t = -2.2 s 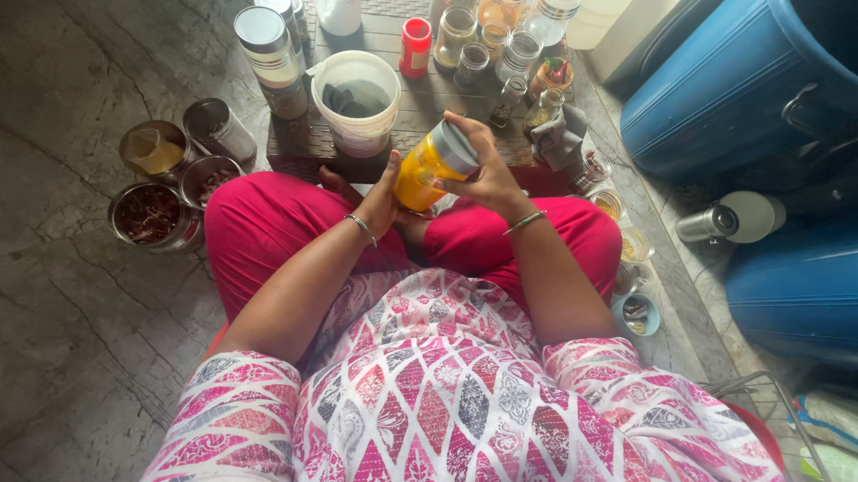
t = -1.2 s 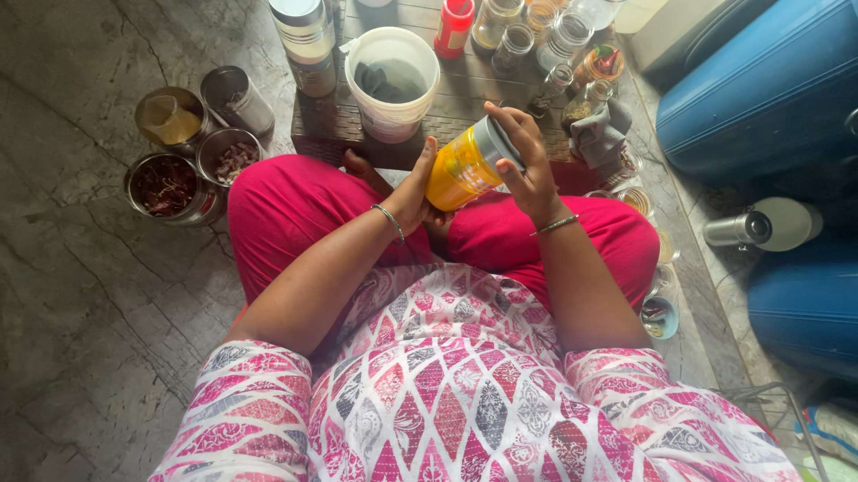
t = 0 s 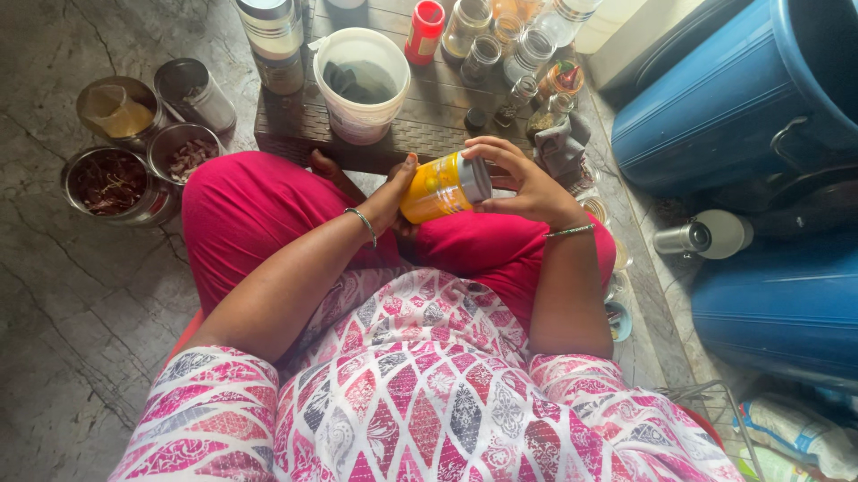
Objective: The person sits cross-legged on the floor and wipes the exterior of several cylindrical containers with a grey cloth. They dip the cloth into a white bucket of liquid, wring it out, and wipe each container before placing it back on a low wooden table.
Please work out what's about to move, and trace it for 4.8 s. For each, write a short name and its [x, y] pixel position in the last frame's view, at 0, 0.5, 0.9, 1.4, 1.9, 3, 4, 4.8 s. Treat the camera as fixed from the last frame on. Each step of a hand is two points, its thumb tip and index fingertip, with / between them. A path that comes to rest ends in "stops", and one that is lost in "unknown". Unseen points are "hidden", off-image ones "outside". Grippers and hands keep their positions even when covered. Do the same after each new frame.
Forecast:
yellow jar with grey lid: [444, 186] [443, 177] [452, 171] [442, 171] [444, 164] [409, 101] stops
wet dark grey cloth: [358, 82] [358, 82] [358, 82] [358, 82] [358, 82] [341, 73] [365, 40] [358, 83]
left hand: [405, 157]/[426, 213] [431, 178]/[417, 142] [436, 182]/[424, 139] [417, 158]/[429, 172] [440, 183]/[413, 144] [400, 183]/[403, 185] [399, 189]/[379, 170] [402, 201]/[386, 179]
right hand: [477, 213]/[464, 155] [479, 188]/[474, 145] [528, 139]/[487, 173] [479, 193]/[473, 128] [474, 158]/[477, 134] [343, 91]/[322, 73] [354, 59]/[343, 26] [354, 96]/[351, 84]

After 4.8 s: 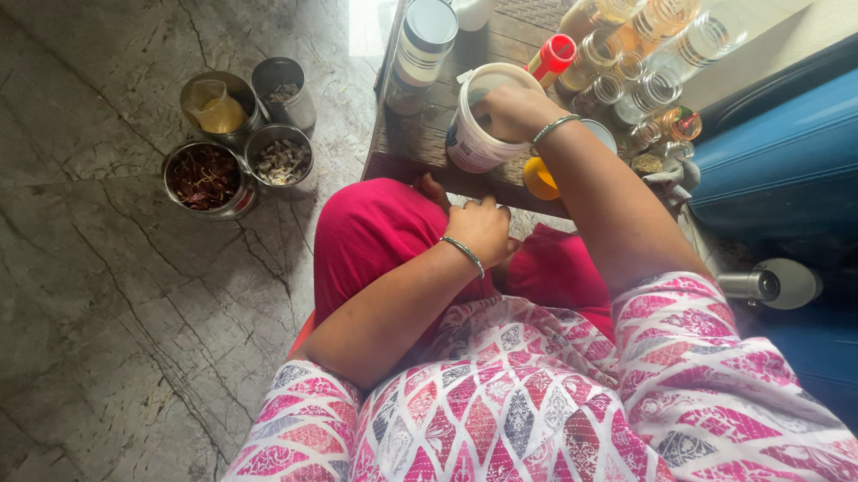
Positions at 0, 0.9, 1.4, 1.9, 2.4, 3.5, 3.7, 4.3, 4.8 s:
wet dark grey cloth: [484, 118] [495, 104] [490, 99] [504, 106] [485, 109] [513, 111] [520, 96] [526, 90] [508, 88]
left hand: [517, 247]/[500, 220] [521, 254]/[505, 226] [523, 232]/[503, 177] [523, 240]/[508, 184] [522, 247]/[523, 175] [518, 260]/[524, 190] [518, 261]/[526, 193] [516, 268]/[523, 200] [518, 271]/[517, 212]
right hand: [483, 133]/[480, 120] [508, 99]/[516, 79] [485, 142]/[481, 134] [514, 109]/[503, 94] [484, 125]/[481, 110] [491, 92]/[492, 90] [504, 111]/[495, 79] [508, 64]/[503, 66] [488, 88]/[479, 82]

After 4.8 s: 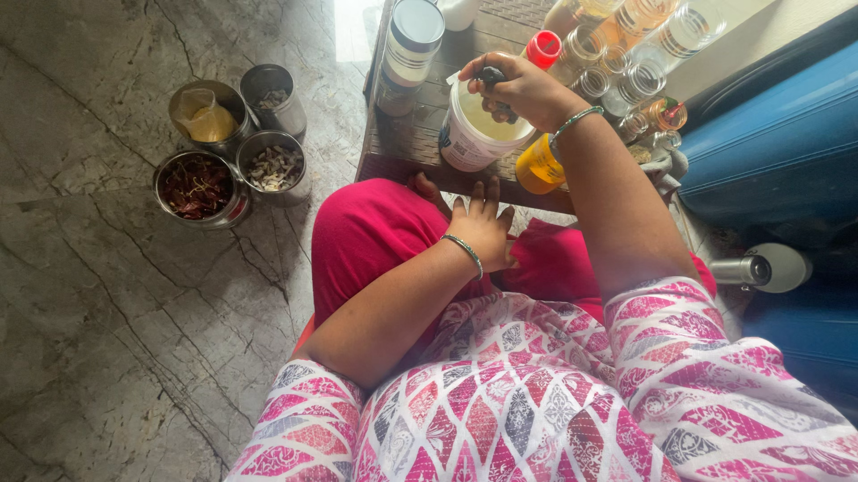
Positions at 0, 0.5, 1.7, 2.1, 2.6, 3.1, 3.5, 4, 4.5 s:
wet dark grey cloth: [493, 84] [502, 64] [494, 88] [524, 75] [519, 65] [510, 69] [506, 71] [544, 86] [564, 229]
left hand: [513, 267]/[509, 208] [514, 268]/[510, 209] [513, 277]/[508, 224] [512, 279]/[507, 230] [513, 280]/[508, 230] [511, 282]/[508, 231] [511, 282]/[509, 231] [512, 279]/[509, 229] [542, 227]/[546, 205]
right hand: [473, 85]/[465, 80] [487, 46]/[487, 72] [497, 108]/[501, 34] [509, 64]/[502, 50] [509, 55]/[507, 54] [493, 59]/[484, 65] [500, 48]/[506, 84] [538, 91]/[533, 64] [571, 238]/[582, 215]

